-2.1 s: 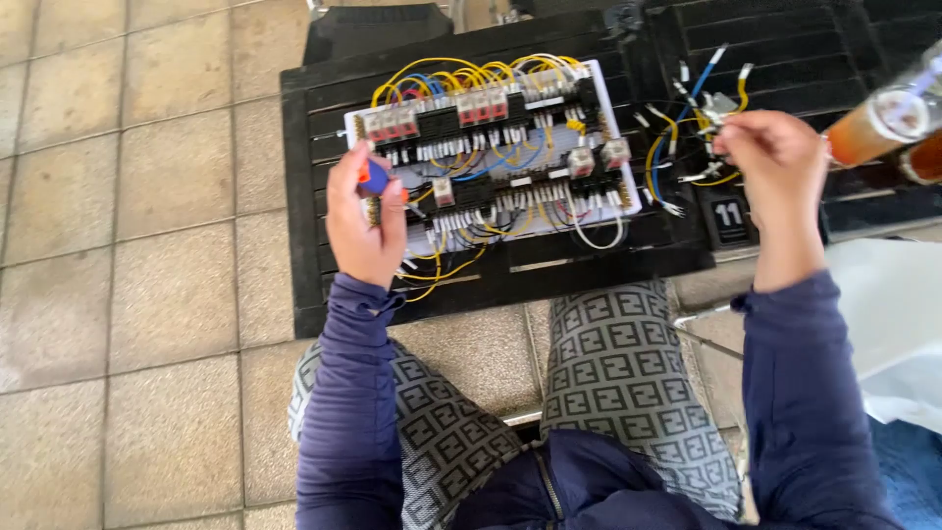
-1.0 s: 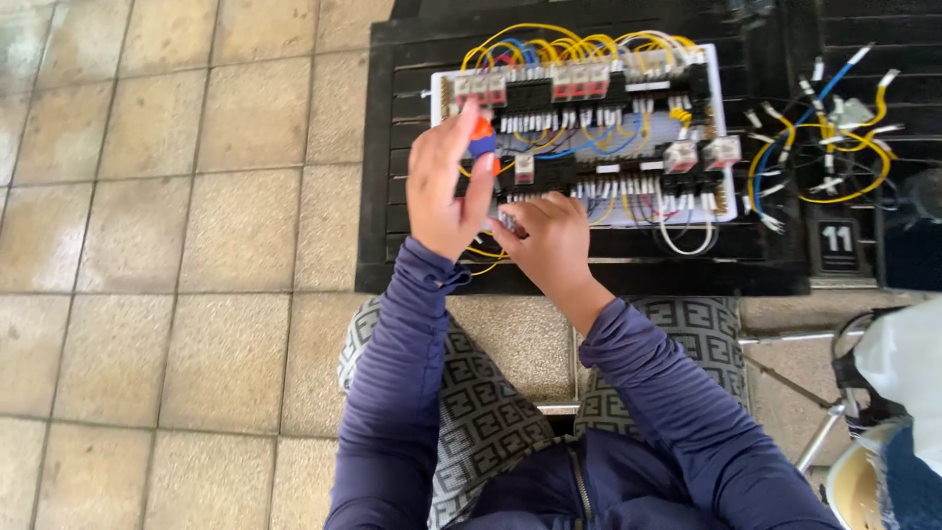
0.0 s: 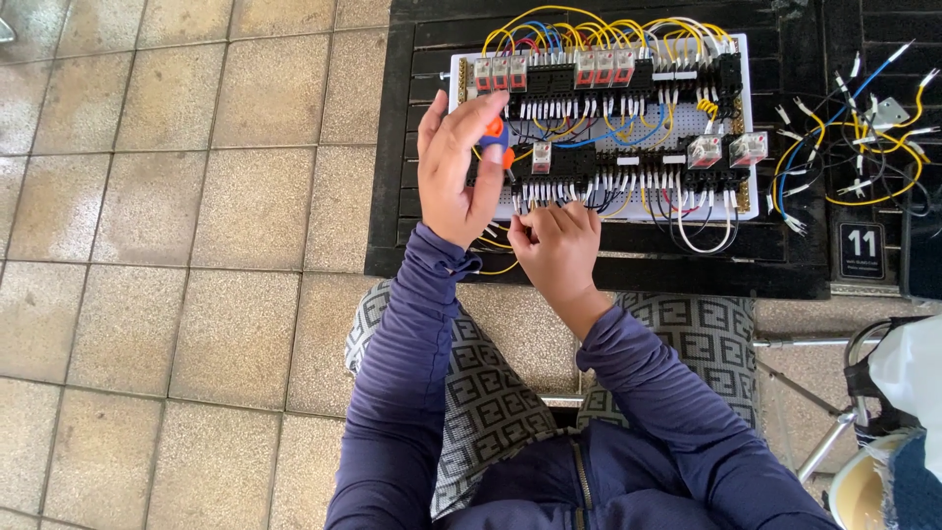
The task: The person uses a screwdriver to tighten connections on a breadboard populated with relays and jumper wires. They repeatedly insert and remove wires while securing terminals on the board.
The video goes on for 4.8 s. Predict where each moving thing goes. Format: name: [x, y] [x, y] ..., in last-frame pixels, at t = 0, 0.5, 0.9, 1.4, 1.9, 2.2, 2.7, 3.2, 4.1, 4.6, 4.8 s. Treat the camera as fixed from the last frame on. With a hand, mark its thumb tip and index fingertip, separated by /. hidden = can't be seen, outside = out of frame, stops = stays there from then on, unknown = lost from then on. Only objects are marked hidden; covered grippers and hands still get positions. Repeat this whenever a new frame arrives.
blue and orange screwdriver: [496, 140] [511, 141] [516, 147] [516, 138] [512, 135] [511, 127] [502, 136] [506, 141] [521, 145] [499, 136] [503, 134]
yellow jumper wire with white ends: hidden hidden hidden hidden hidden hidden hidden hidden [495, 247] [488, 271] [564, 287]
left hand: [490, 143]/[500, 104] [531, 154]/[517, 113] [543, 161]/[526, 114] [536, 147]/[521, 113] [525, 140]/[511, 105] [513, 139]/[512, 93] [506, 143]/[499, 93] [507, 152]/[522, 113] [524, 152]/[531, 94] [510, 147]/[501, 96] [510, 146]/[504, 95]
right hand: [520, 215]/[532, 234] [518, 223]/[529, 242] [515, 226]/[527, 228] [521, 215]/[527, 231] [530, 216]/[534, 234] [530, 217]/[533, 236] [522, 224]/[527, 231] [517, 224]/[524, 228] [519, 229]/[521, 242] [493, 302]/[499, 291] [556, 284]/[553, 284]

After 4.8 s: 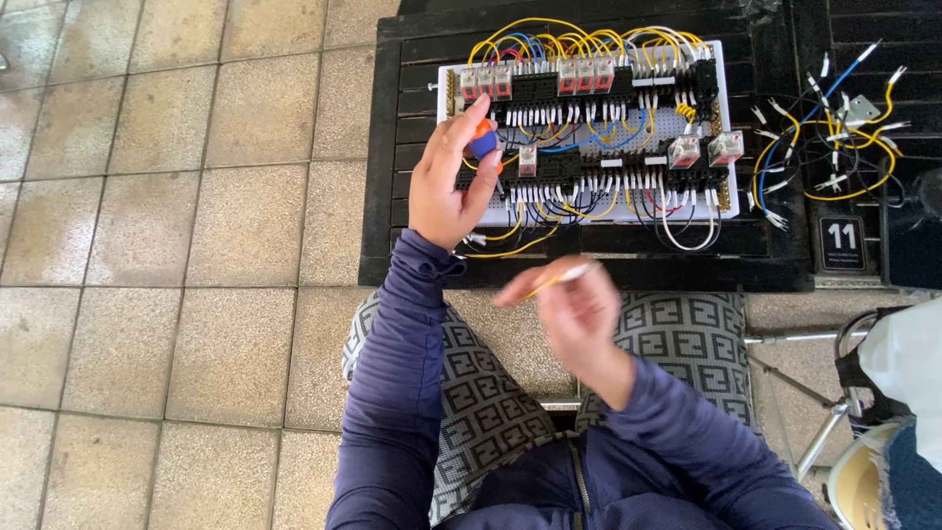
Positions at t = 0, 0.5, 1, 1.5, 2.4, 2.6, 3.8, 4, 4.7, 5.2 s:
blue and orange screwdriver: [484, 143] [482, 142] [482, 146] [482, 156] [491, 155] [497, 146] [489, 141] [499, 145] [503, 150] [510, 148]
yellow jumper wire with white ends: [545, 286] [805, 177] [800, 175] [791, 171] stops
black jumper wire with white ends: hidden hidden hidden [489, 241] [509, 228] stops
left hand: [492, 154]/[483, 106] [489, 150]/[482, 102] [507, 156]/[483, 108] [503, 167]/[492, 119] [504, 158]/[500, 121] [486, 152]/[498, 111] [495, 149]/[494, 105] [504, 153]/[507, 107] [500, 159]/[515, 116] [518, 153]/[516, 105]
right hand: [542, 285]/[539, 286] [843, 138]/[830, 126] [797, 116]/[796, 117] [488, 255]/[487, 238] [512, 225]/[514, 220] [503, 220]/[513, 226] [506, 225]/[515, 235] stops

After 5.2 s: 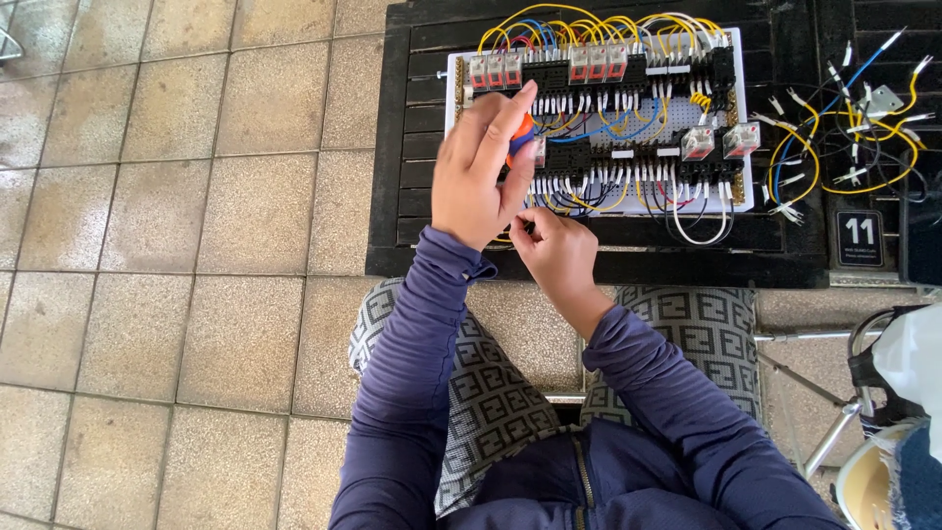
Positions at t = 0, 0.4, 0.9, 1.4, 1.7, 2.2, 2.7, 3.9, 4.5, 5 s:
black jumper wire with white ends: [520, 213] [516, 215] [514, 217] [486, 248] [475, 299] hidden hidden hidden hidden hidden
left hand: [529, 142]/[528, 92] [538, 138]/[528, 79] [519, 139]/[521, 83] [509, 146]/[526, 98] [516, 145]/[525, 105] [525, 145]/[518, 108] [496, 146]/[512, 109] [499, 144]/[512, 100] [531, 148]/[524, 115] [534, 150]/[519, 112]
right hand: [520, 220]/[525, 226] [516, 218]/[524, 226] [516, 220]/[525, 230] [505, 252]/[507, 261] [498, 296]/[504, 300] [854, 121]/[855, 119] [647, 166]/[640, 165] [526, 204]/[532, 200] [533, 211]/[532, 208] [529, 210]/[536, 219]

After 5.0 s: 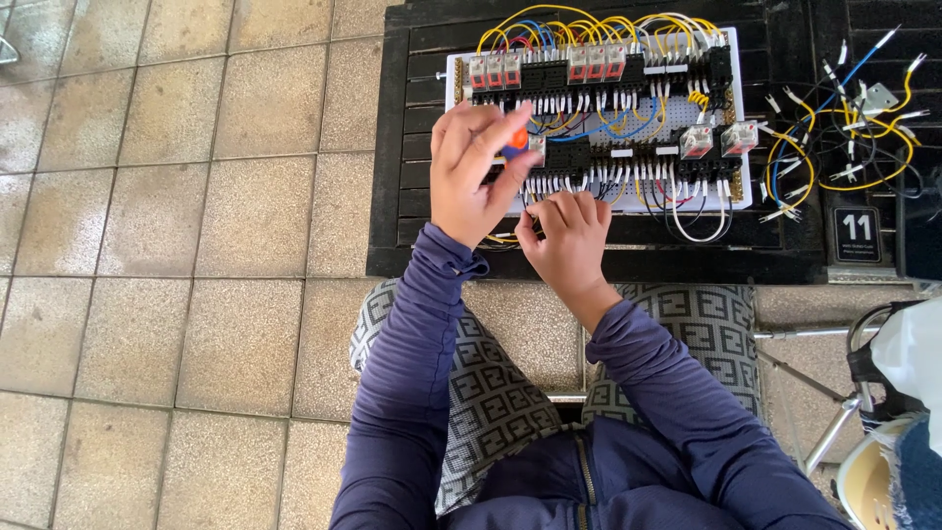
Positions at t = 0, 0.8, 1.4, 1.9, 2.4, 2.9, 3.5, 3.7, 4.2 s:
blue and orange screwdriver: [515, 144] [507, 140] [528, 129] [504, 123] [518, 126] [515, 131] [520, 127] [521, 133] [523, 123]
left hand: [536, 149]/[522, 110] [518, 144]/[510, 114] [543, 130]/[538, 97] [520, 133]/[494, 73] [512, 139]/[524, 89] [533, 133]/[527, 94] [512, 129]/[525, 86] [548, 137]/[535, 92] [529, 126]/[535, 91]
right hand: [530, 209]/[537, 218] [529, 209]/[538, 219] [529, 209]/[537, 218] [526, 232]/[534, 237] [515, 225]/[536, 235] [525, 222]/[540, 232] [524, 224]/[527, 222] stops

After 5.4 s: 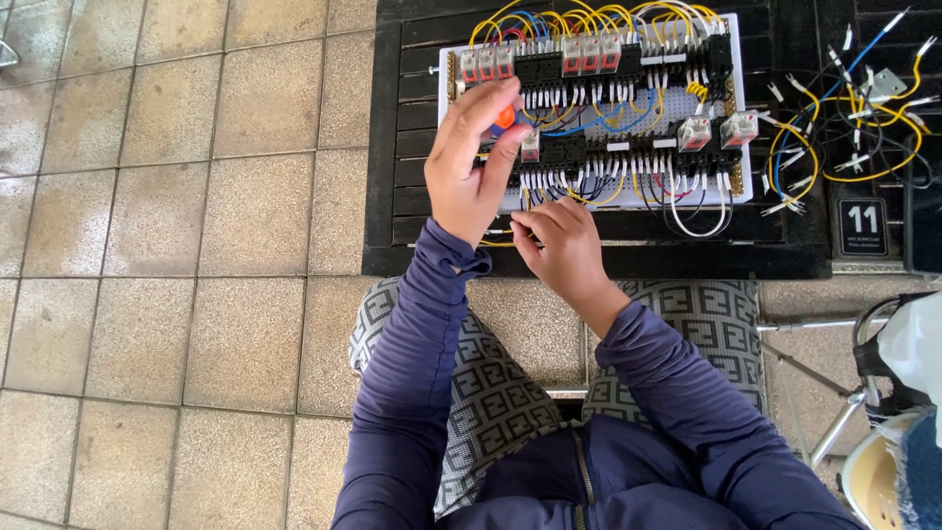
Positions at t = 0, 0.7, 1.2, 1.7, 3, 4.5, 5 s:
blue and orange screwdriver: [502, 124] [527, 122] [541, 114] [512, 124] [519, 120] [522, 104] [510, 109]
left hand: [519, 126]/[509, 87] [525, 132]/[543, 79] [566, 95]/[536, 100] [529, 110]/[503, 46] [547, 107]/[535, 45] [516, 111]/[529, 59] [512, 117]/[521, 67]
right hand: [515, 221]/[516, 217] [516, 222]/[517, 218] [521, 228]/[532, 231] [519, 220]/[523, 225] [515, 238]/[503, 236] [512, 203]/[528, 206] [542, 207]/[532, 206]

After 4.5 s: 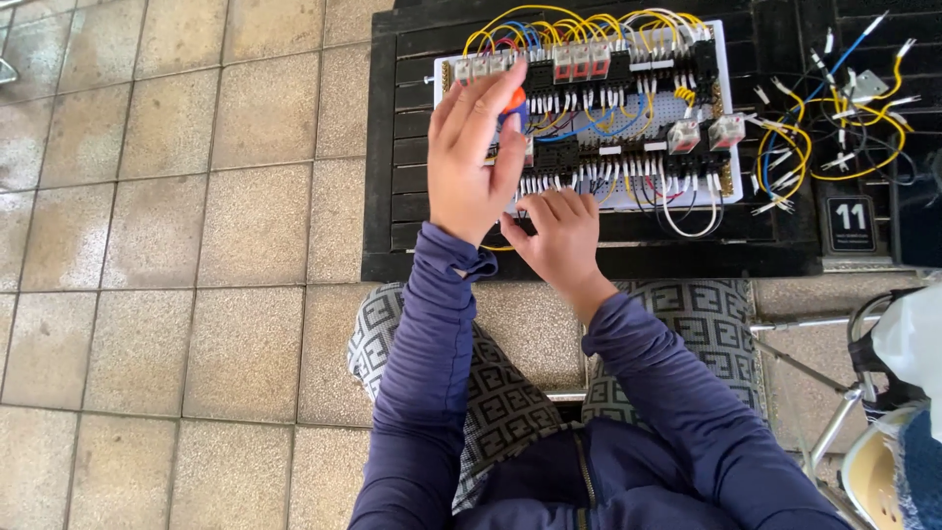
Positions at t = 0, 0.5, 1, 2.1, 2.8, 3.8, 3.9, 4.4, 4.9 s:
blue and orange screwdriver: [515, 112] [503, 117] [508, 123] [514, 128] [516, 123] [508, 134] [516, 132] [519, 132] [516, 114]
left hand: [509, 118]/[521, 68] [506, 125]/[513, 77] [525, 122]/[519, 82] [538, 132]/[530, 92] [511, 128]/[520, 79] [511, 145]/[523, 100] [519, 141]/[531, 104] [526, 143]/[538, 101] [527, 130]/[531, 71]
right hand: [508, 209]/[523, 211] [537, 211]/[528, 211] [511, 209]/[526, 213] [517, 210]/[528, 215] [523, 212]/[530, 217] [525, 209]/[528, 216] [523, 211]/[523, 213] [505, 225]/[522, 231] [505, 225]/[525, 224]

